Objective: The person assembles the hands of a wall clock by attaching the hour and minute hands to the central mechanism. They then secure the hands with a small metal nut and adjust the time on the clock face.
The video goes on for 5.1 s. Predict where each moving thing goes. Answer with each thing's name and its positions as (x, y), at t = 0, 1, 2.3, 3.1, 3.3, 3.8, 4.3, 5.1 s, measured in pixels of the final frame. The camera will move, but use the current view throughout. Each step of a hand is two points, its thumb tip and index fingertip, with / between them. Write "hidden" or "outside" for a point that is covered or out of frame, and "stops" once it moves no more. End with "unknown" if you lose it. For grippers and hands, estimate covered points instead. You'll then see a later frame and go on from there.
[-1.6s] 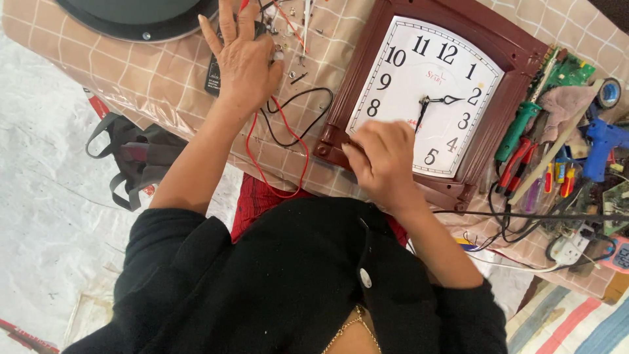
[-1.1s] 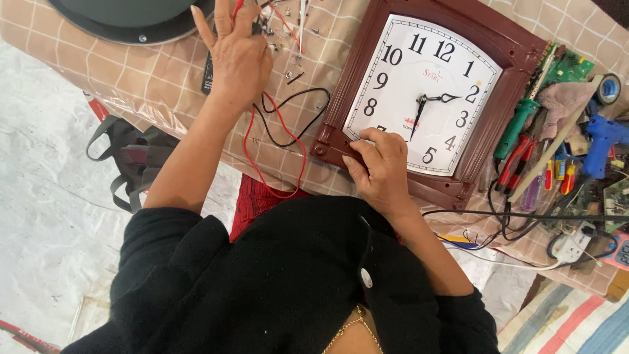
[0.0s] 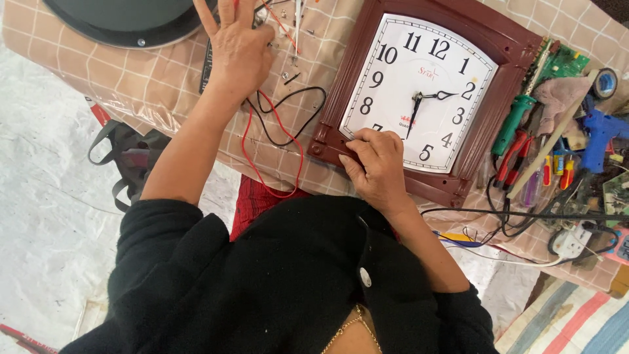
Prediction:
small brass nut: hidden hidden hidden hidden hidden hidden (275, 44) (299, 73)
left hand: (260, 52)/(263, 44) (266, 44)/(268, 35) (272, 33)/(266, 36) (257, 51)/(264, 47) (257, 62)/(257, 60) (260, 56)/(256, 55) (273, 38)/(271, 43) (290, 75)/(294, 75)

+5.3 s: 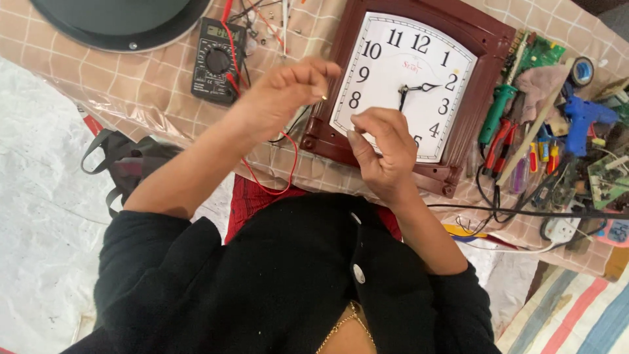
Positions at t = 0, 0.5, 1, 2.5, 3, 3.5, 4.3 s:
small brass nut: (324, 97) (359, 103) (372, 100) (369, 118) (353, 123) (347, 124) (356, 127)
left hand: (318, 97)/(319, 99) (350, 101)/(349, 107) (366, 97)/(367, 105) (364, 117)/(379, 101) (346, 122)/(355, 110) (340, 127)/(344, 115) (349, 134)/(358, 127)
right hand: (352, 131)/(354, 119) (354, 124)/(359, 106) (367, 140)/(372, 106) (372, 125)/(374, 120) (356, 132)/(357, 130) (349, 129)/(348, 130) (357, 125)/(360, 128)

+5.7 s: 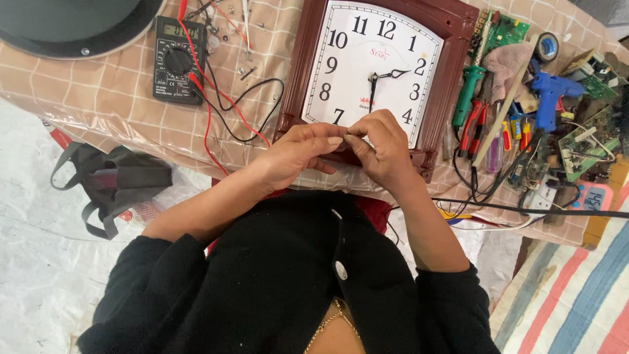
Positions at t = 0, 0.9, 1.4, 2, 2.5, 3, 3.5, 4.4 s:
small brass nut: (346, 135) (374, 74) stops
left hand: (337, 142)/(349, 134) (346, 166)/(363, 150) (346, 165)/(364, 151) (346, 164)/(362, 151) (350, 139)/(349, 106) (353, 113)/(354, 89) (351, 113)/(358, 84) (352, 106)/(356, 87)
right hand: (347, 133)/(350, 131) (377, 78)/(381, 79) stops

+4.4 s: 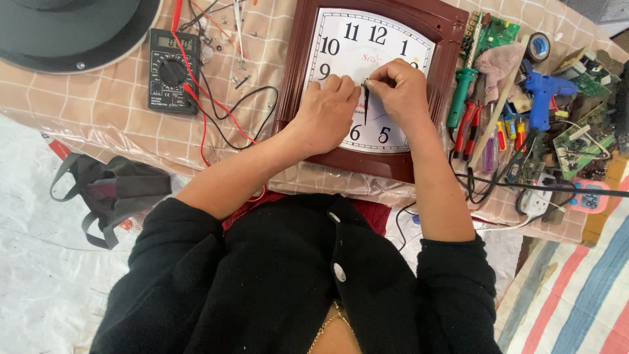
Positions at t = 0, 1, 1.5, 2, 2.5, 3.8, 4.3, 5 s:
left hand: (345, 113)/(349, 94) (344, 112)/(348, 96) (346, 114)/(348, 97) (346, 119)/(347, 97) (301, 66)/(306, 40) (214, 58)/(212, 50) (211, 39)/(213, 28) (224, 23)/(224, 21)
right hand: (368, 83)/(371, 83) (367, 83)/(370, 86) (366, 83)/(368, 86) (367, 84)/(369, 87) (371, 82)/(372, 83) (261, 57)/(261, 55) (284, 124)/(286, 109) (303, 150)/(306, 135)

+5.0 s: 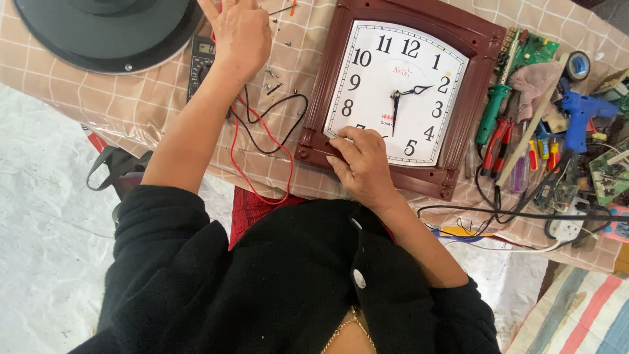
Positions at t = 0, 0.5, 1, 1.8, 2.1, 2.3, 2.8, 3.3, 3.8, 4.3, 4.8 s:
small metal nut: hidden hidden hidden (371, 147) (381, 147) (388, 144) (391, 141) (392, 143) (392, 141) (418, 105) (396, 92)
left hand: (260, 30)/(260, 27) (254, 31)/(262, 23) (254, 35)/(258, 17) (369, 143)/(365, 148) (377, 142)/(374, 147) (381, 144)/(380, 148) (385, 144)/(387, 145) (384, 151)/(390, 146) (377, 148)/(388, 144) (366, 156)/(375, 140) (313, 125)/(313, 105)
right hand: (329, 156)/(333, 141) (329, 157)/(331, 143) (329, 157)/(331, 144) (365, 151)/(374, 140) (379, 151)/(385, 147) (388, 151)/(393, 147) (393, 146)/(396, 142) (393, 146)/(395, 142) (394, 144)/(395, 143) (417, 105)/(418, 110) (401, 92)/(402, 97)

